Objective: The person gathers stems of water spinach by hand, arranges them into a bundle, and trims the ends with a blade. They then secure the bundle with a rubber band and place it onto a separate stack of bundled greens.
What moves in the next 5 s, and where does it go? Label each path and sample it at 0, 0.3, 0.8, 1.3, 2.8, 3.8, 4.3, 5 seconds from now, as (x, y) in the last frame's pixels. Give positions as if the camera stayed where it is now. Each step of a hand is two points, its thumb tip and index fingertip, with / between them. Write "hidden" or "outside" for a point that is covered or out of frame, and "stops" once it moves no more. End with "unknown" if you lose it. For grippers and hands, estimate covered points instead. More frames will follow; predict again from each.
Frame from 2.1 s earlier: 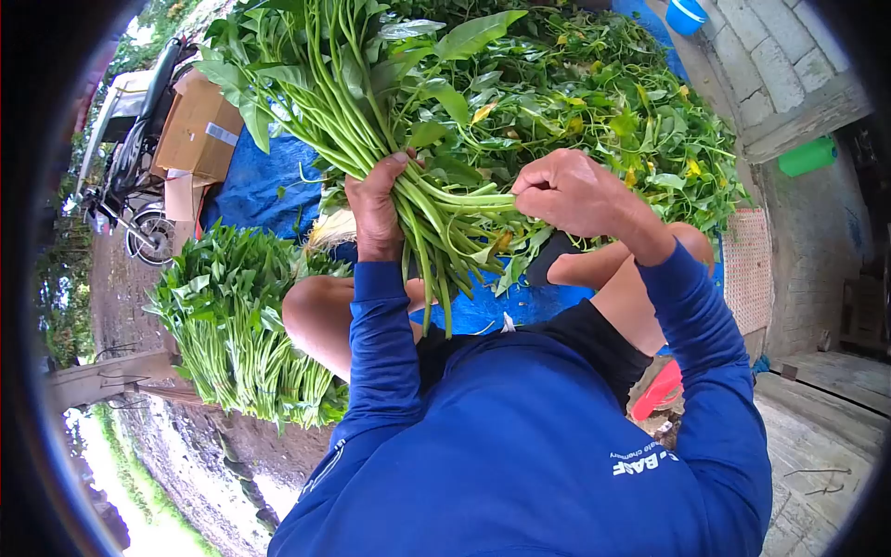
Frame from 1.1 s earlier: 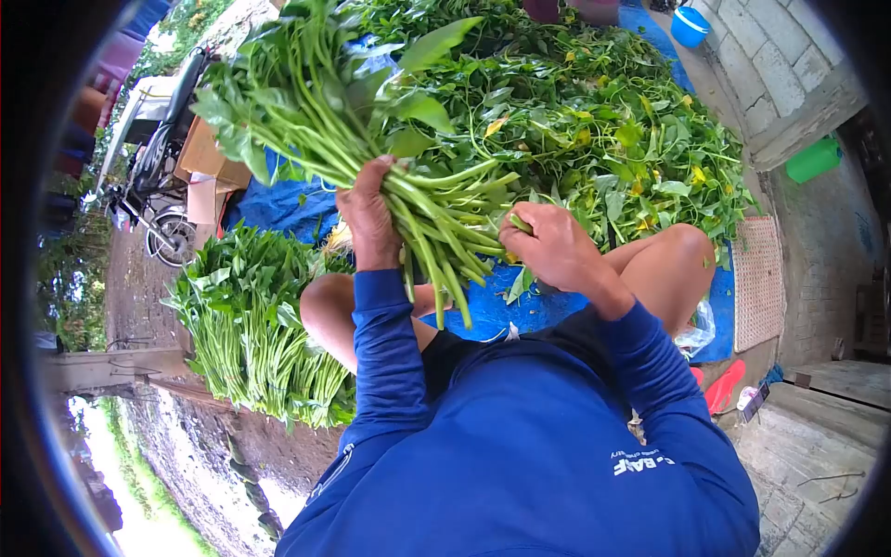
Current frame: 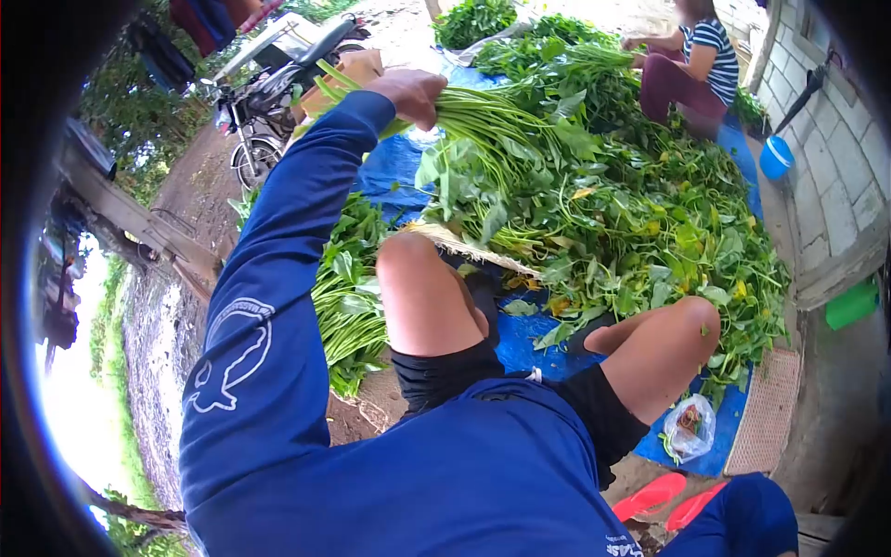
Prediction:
bundle of water spinach: (480, 118) (462, 114) (464, 126) (475, 134) (646, 193) (547, 313) (548, 314) (558, 327)
left hand: (419, 120)/(429, 98) (406, 122)/(415, 103) (411, 142)/(415, 123) (427, 145)/(431, 129) (592, 176)/(625, 152) (517, 295)/(516, 274) (535, 300)/(526, 297) (584, 298)/(573, 298)
right hand: (681, 332)/(678, 303) (668, 334)/(664, 307) (675, 327)/(673, 301) (691, 313)/(688, 291) (710, 266)/(707, 251) (553, 331)/(563, 309) (555, 338)/(557, 312) (567, 315)/(564, 306)

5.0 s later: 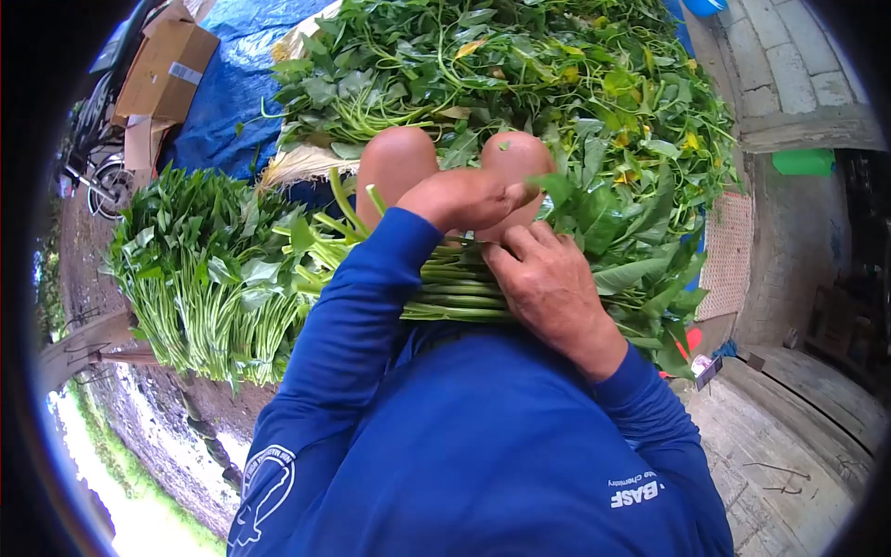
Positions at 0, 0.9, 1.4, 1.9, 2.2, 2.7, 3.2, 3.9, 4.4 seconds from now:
bundle of water spinach: (494, 276) (505, 284) (496, 288) (491, 287) (492, 267) (479, 242) (488, 255) (490, 253) (499, 264)
left hand: (517, 218)/(499, 213) (524, 241)/(506, 264) (523, 236)/(505, 262) (525, 260)/(521, 281) (507, 245)/(509, 246) (500, 200)/(503, 181) (523, 230)/(510, 193) (495, 226)/(533, 200) (482, 224)/(497, 204)
right hand: (504, 269)/(496, 255) (533, 322)/(525, 254) (531, 322)/(527, 283) (528, 325)/(524, 295) (529, 299)/(511, 259) (505, 269)/(497, 226) (514, 280)/(500, 253) (543, 396)/(497, 364) (522, 270)/(508, 181)

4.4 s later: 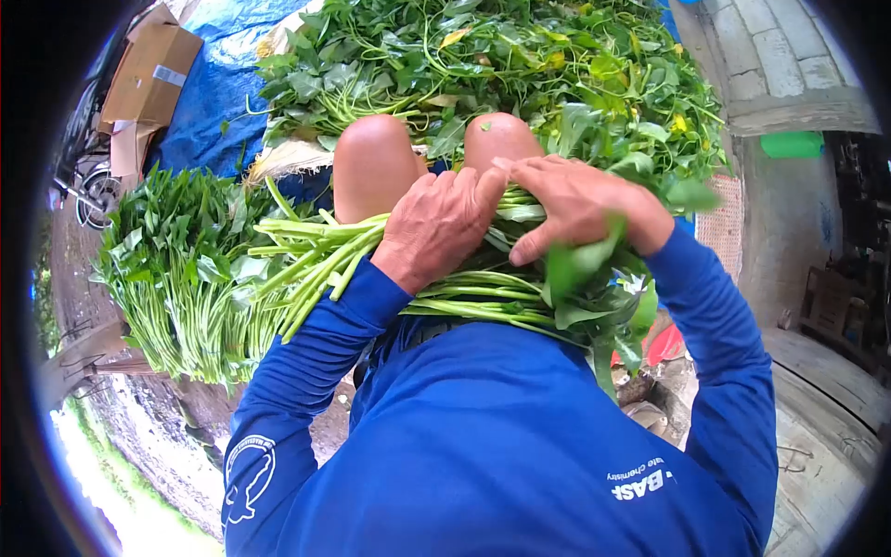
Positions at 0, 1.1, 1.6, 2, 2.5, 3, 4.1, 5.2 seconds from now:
bundle of water spinach: (494, 244) (495, 241) (512, 246) (500, 230) (504, 227) (511, 253) (422, 251) (481, 228)
left hand: (475, 204)/(490, 183) (468, 257)/(468, 213) (492, 272)/(461, 213) (498, 237)/(451, 219) (495, 226)/(450, 219) (475, 288)/(479, 234) (337, 243)/(339, 221) (347, 181)/(367, 181)
right hand: (517, 249)/(499, 161) (583, 225)/(559, 189) (638, 240)/(625, 193) (638, 216)/(617, 148) (589, 301)/(588, 276) (768, 249)/(772, 228) (410, 277)/(399, 217) (437, 215)/(411, 162)

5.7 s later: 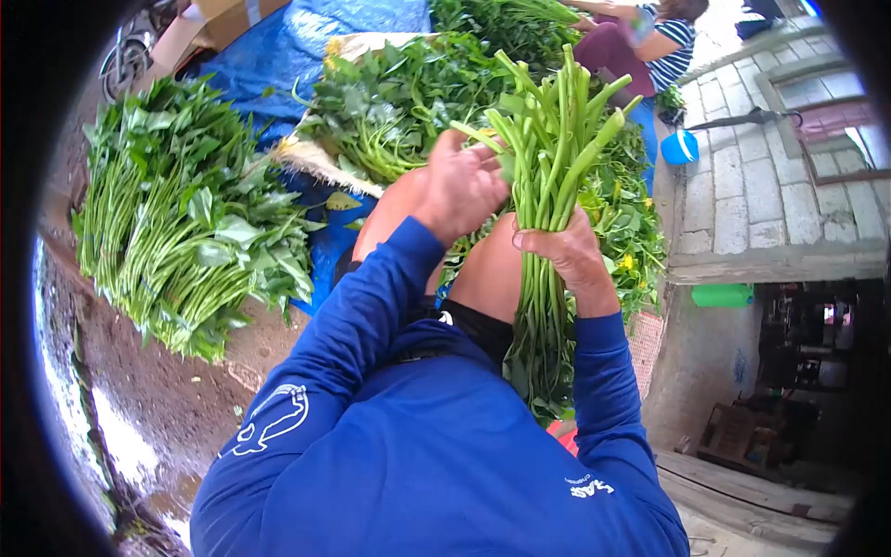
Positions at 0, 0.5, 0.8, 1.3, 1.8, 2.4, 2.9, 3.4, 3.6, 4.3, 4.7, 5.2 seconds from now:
bundle of water spinach: (546, 244) outside (416, 310) (469, 330) (465, 321) (486, 273) (506, 281) (494, 279) (499, 283) (458, 248) (486, 253) (479, 237)
left hand: (475, 131)/(507, 130) (733, 44)/outside (487, 328)/(517, 301) (513, 346)/(527, 321) (495, 338)/(493, 307) (513, 261)/(513, 262) (526, 292)/(528, 272) (521, 294)/(520, 273) (538, 286)/(541, 248) (474, 244)/(497, 231) (498, 260)/(512, 220) (504, 257)/(510, 231)
right hand: (518, 239)/(520, 199) (491, 38)/outside (467, 359)/(474, 305) (572, 324)/(573, 307) (534, 311)/(546, 296) (545, 267)/(529, 274) (553, 247)/(542, 226) (553, 223)/(540, 217) (557, 219)/(560, 211) (547, 233)/(538, 223) (544, 219)/(545, 206) (566, 231)/(570, 207)

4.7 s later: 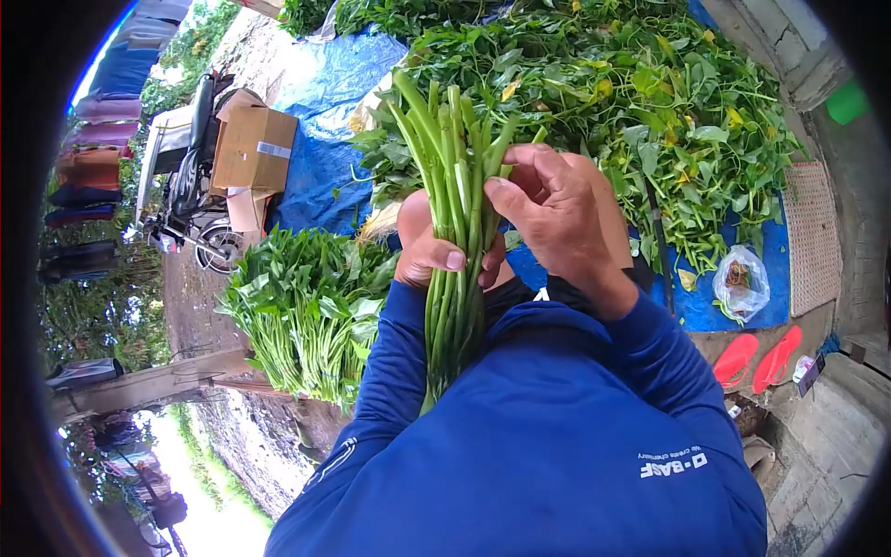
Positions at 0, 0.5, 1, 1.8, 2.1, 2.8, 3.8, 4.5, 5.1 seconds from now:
bundle of water spinach: (457, 258) (449, 245) (524, 246) (247, 228) (214, 241) (550, 263) (566, 247) (431, 273) (475, 271)
curved sickle with red handle: (663, 258) (663, 258) (663, 258) (658, 228) (668, 228) (756, 213) (671, 222) (669, 247) (669, 247)
left hand: (462, 261)/(492, 194) (478, 249)/(492, 210) (564, 234)/(538, 151) (151, 167)/(166, 150) (133, 202)/(138, 175) (601, 261)/(615, 234) (620, 250)/(637, 222) (479, 247)/(514, 207) (508, 228)/(511, 197)
right hand: (493, 183)/(490, 167) (545, 166)/(556, 127) (540, 163)/(548, 136) (661, 257)/(666, 250) (664, 240)/(666, 239) (748, 276)/(739, 249) (689, 251)/(694, 223) (558, 187)/(542, 132) (491, 142)/(486, 108)

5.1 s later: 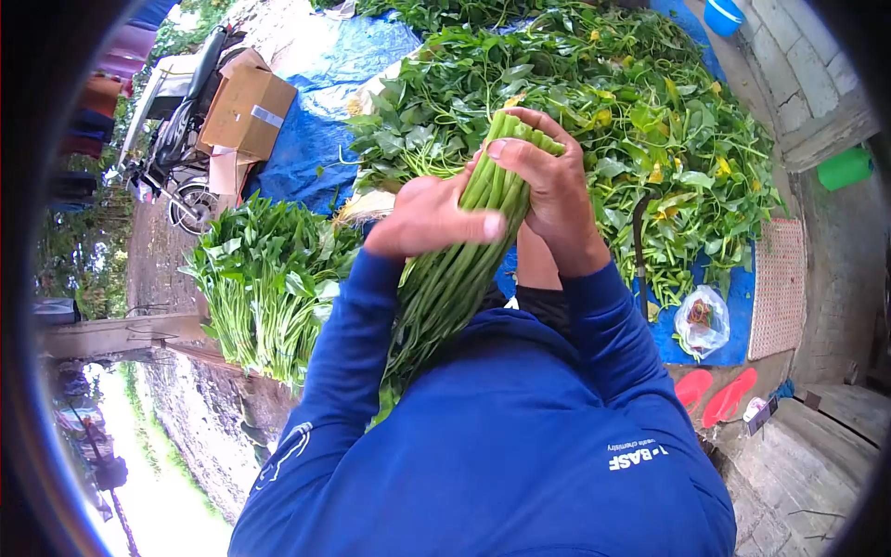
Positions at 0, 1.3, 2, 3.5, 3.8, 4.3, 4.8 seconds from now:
bundle of water spinach: (459, 265) (465, 260) (381, 243) (426, 224) (441, 237) (436, 254) (378, 266)
left hand: (500, 229)/(503, 201) (510, 249)/(519, 225) (403, 225)/(433, 190) (468, 213)/(479, 184) (480, 228)/(476, 202) (483, 264)/(483, 203) (437, 248)/(445, 189)
right hand: (501, 145)/(501, 112) (548, 170)/(539, 160) (539, 51)/(539, 49) (481, 132)/(464, 126) (475, 147)/(460, 124) (432, 161)/(458, 76) (345, 186)/(393, 62)

